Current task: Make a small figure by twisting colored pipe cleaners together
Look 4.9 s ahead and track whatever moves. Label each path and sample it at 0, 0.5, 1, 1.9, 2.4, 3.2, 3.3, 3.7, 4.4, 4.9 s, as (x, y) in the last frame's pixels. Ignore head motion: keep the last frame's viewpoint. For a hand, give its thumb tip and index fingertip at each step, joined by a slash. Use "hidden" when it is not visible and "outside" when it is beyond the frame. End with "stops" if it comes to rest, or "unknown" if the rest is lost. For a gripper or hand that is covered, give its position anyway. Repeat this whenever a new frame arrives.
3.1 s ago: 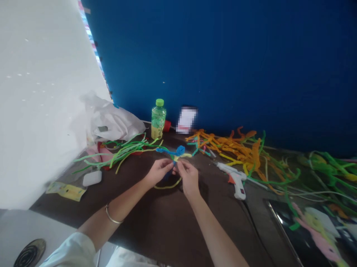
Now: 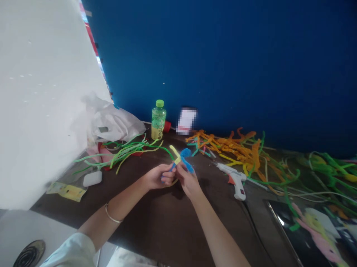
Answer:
left hand: (173, 165)/(173, 172) (175, 168)/(174, 163) (174, 165)/(175, 168) (175, 166)/(175, 171) (173, 167)/(176, 165) (172, 168)/(173, 172) (174, 165)/(174, 170) (172, 167)/(174, 165) stops

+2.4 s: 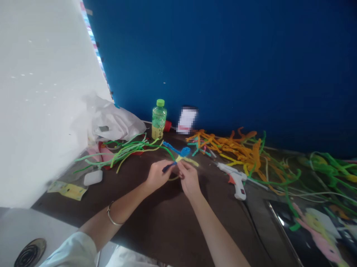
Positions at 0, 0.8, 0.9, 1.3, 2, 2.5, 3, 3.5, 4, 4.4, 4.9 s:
left hand: (174, 167)/(176, 165) (173, 167)/(174, 172) (174, 165)/(175, 170) (172, 167)/(175, 164) (172, 165)/(173, 168) (174, 165)/(175, 167) (172, 167)/(176, 165) (175, 165)/(173, 171) (174, 166)/(175, 170) (173, 167)/(175, 165) (174, 162)/(173, 170)

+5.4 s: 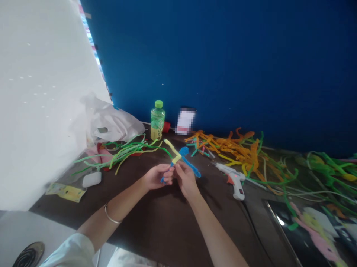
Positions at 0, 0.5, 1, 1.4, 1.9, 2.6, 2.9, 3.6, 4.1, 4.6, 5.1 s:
left hand: (170, 168)/(171, 170) (175, 167)/(174, 163) (171, 165)/(171, 165) (172, 167)/(173, 167) (172, 163)/(172, 163) (170, 170)/(170, 171) (174, 165)/(174, 165) (171, 161)/(172, 161) (171, 168)/(172, 168) stops

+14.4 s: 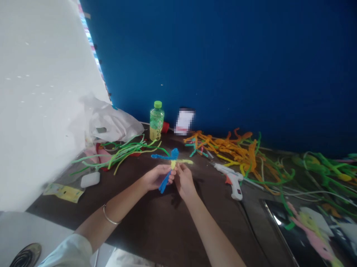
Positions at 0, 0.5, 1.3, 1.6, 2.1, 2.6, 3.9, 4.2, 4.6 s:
blue and yellow pipe cleaner figure: (173, 164) (173, 164) (175, 163) (174, 164) (174, 162) (174, 164) (137, 136) (132, 135) (124, 132)
left hand: (172, 169)/(175, 169) (175, 170)/(174, 167) (173, 168)/(173, 172) (172, 170)/(174, 172) (174, 168)/(173, 166) (174, 168)/(175, 171) (137, 141)/(141, 136) (132, 139)/(135, 134) (126, 137)/(127, 135)
right hand: (176, 162)/(174, 166) (178, 163)/(177, 165) (178, 163)/(177, 164) (177, 164)/(173, 165) (176, 163)/(175, 162) (176, 165)/(176, 164) (171, 166)/(169, 166) (166, 167)/(165, 168) (153, 164)/(150, 164)

